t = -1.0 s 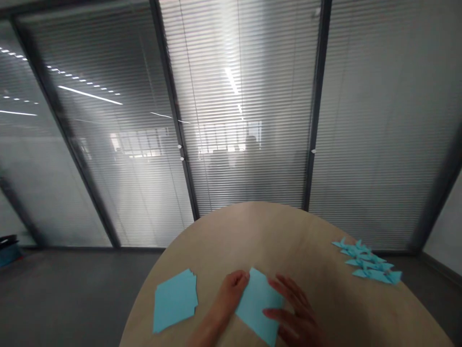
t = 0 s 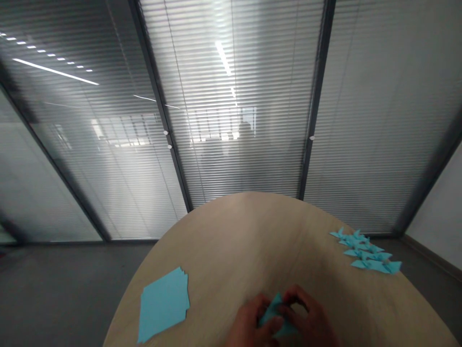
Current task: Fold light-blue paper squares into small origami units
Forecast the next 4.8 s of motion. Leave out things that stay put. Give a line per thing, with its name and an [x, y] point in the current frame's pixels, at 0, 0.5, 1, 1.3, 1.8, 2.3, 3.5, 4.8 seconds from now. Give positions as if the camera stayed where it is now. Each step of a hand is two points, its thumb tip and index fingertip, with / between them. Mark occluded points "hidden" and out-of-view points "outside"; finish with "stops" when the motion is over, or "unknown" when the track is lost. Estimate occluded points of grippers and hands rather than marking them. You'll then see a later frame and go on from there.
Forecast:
light-blue paper square: [276, 316] [273, 313] [186, 297] [186, 304] [186, 304] [186, 304] [186, 304] [203, 291]
left hand: [283, 320]/[279, 314] [268, 315]/[270, 305] [189, 307]/[183, 276] [265, 322]/[263, 284] [268, 325]/[265, 290] unknown
right hand: [279, 304]/[283, 308] [278, 306]/[275, 298] [284, 308]/[281, 286] [275, 327]/[272, 293] [274, 325]/[272, 293] [274, 325]/[272, 292] [275, 325]/[273, 292] [279, 313]/[275, 284]

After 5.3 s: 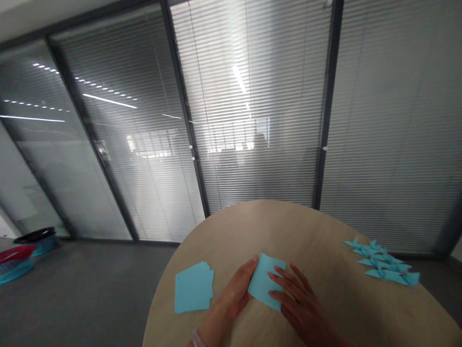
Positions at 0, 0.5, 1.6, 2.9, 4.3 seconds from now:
light-blue paper square: [266, 280] [276, 281] [286, 294] [290, 295] [281, 293]
left hand: [258, 257]/[270, 264] [272, 278]/[282, 282] [292, 299]/[292, 307] [280, 283]/[277, 287] [279, 280]/[280, 302]
right hand: [283, 300]/[270, 297] [286, 291]/[281, 290] [291, 284]/[287, 285] [293, 278]/[290, 284] [289, 283]/[288, 287]

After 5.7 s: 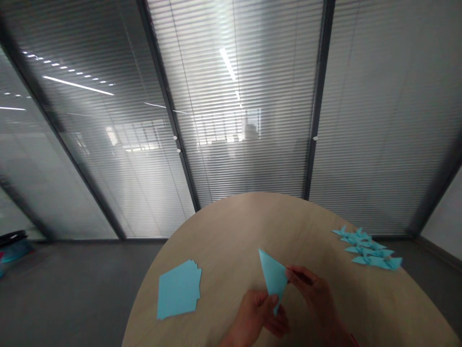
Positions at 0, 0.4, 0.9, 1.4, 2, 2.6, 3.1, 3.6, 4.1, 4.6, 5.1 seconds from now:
light-blue paper square: [274, 278] [277, 272] [271, 285] [265, 277] [263, 277] [262, 274] [261, 283] [275, 299] [278, 299] [280, 307] [280, 295]
left hand: [277, 292]/[285, 317] [282, 296]/[283, 325] [272, 288]/[269, 307] [268, 285]/[268, 308] [244, 265]/[247, 281] [255, 272]/[258, 283] [261, 279]/[265, 289] [277, 296]/[285, 303] [281, 301]/[285, 306] [278, 309]/[284, 315] [276, 303]/[271, 304]
right hand: [287, 272]/[285, 275] [291, 269]/[289, 271] [280, 275]/[279, 275] [269, 295]/[269, 301] [266, 300]/[267, 311] [266, 295]/[264, 300] [272, 303]/[267, 305] [274, 290]/[278, 292] [275, 290]/[278, 287] [276, 288]/[275, 292] [280, 279]/[280, 282]

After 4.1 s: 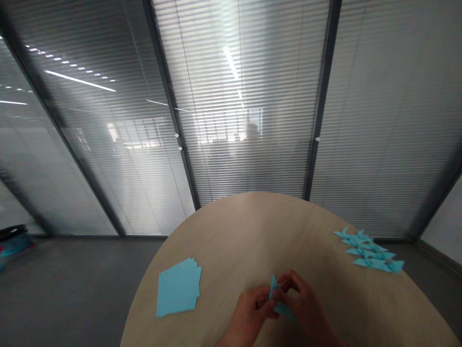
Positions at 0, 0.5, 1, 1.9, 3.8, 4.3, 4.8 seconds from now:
light-blue paper square: [278, 299] [280, 307] [281, 295] [277, 293] [269, 282] [280, 324] [281, 328]
left hand: [282, 301]/[285, 306] [278, 309]/[284, 315] [276, 303]/[271, 304] [277, 296]/[272, 294] [263, 281]/[265, 293] [276, 309]/[275, 321] [276, 317]/[276, 327]
right hand: [275, 290]/[278, 287] [276, 288]/[275, 292] [281, 279]/[280, 282] [282, 279]/[282, 284] [286, 282]/[286, 276] [285, 309]/[277, 306] [290, 319]/[279, 311]

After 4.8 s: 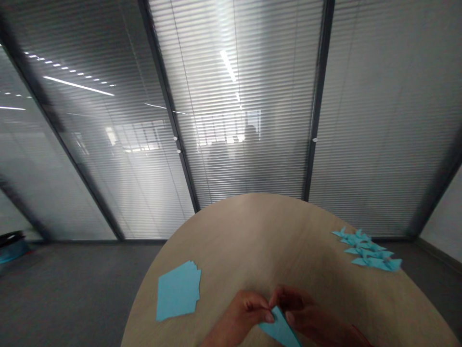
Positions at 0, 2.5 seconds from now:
light-blue paper square: [280, 329] [269, 294]
left hand: [276, 318]/[276, 328] [267, 291]/[268, 275]

